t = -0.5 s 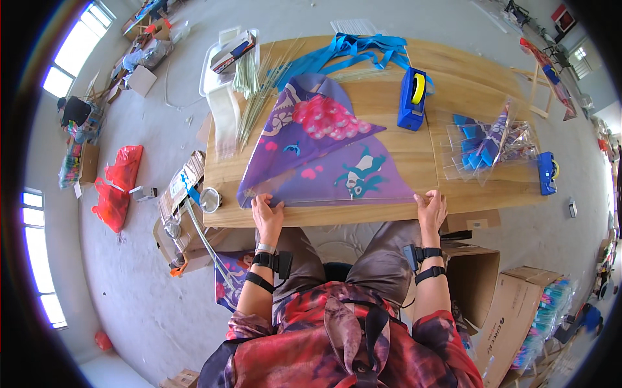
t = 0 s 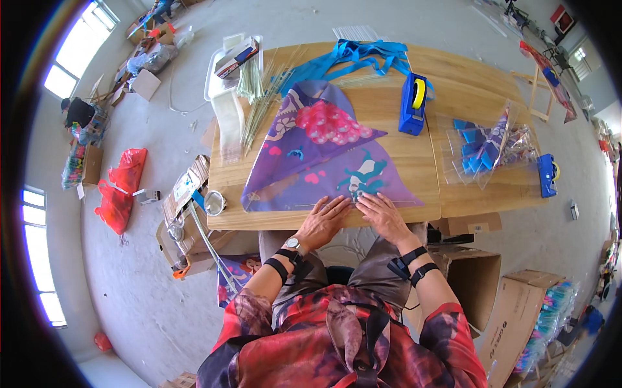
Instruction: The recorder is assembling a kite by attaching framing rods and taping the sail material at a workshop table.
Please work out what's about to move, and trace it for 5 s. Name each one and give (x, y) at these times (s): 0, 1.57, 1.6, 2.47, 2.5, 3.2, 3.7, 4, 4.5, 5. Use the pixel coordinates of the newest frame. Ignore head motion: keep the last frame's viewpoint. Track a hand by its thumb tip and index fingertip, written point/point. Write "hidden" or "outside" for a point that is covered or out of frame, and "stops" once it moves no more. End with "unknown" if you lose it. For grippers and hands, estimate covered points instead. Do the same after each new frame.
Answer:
small piece of clear tape: hidden (419, 120) (419, 119) (369, 188) (368, 192) (364, 203) (364, 203) (361, 206) hidden hidden
left hand: (340, 225)/(349, 206) (319, 213)/(316, 200) (319, 213)/(316, 200) (322, 216)/(323, 202) (325, 217)/(327, 203) (347, 232)/(354, 214) (354, 226)/(361, 207) (353, 227)/(359, 208) (345, 225)/(350, 207) (323, 212)/(319, 195)
right hand: (365, 217)/(358, 205) (422, 115)/(424, 119) (423, 114)/(425, 118) (375, 184)/(373, 188) (372, 190)/(369, 194) (367, 201)/(362, 206) (367, 200)/(367, 199) (365, 199)/(372, 191) (374, 187)/(378, 183) (422, 117)/(423, 121)

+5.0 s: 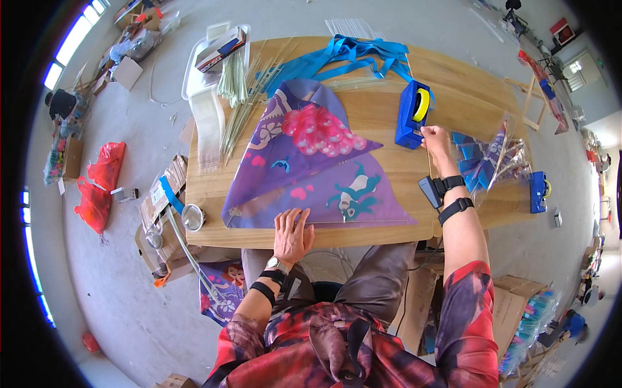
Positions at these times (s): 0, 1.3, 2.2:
small piece of clear tape: (419, 134) (378, 176) (343, 219)
left hand: (311, 227)/(307, 210) (314, 235)/(318, 222) (317, 239)/(325, 225)
right hand: (421, 127)/(421, 131) (379, 172)/(379, 174) (347, 216)/(340, 221)

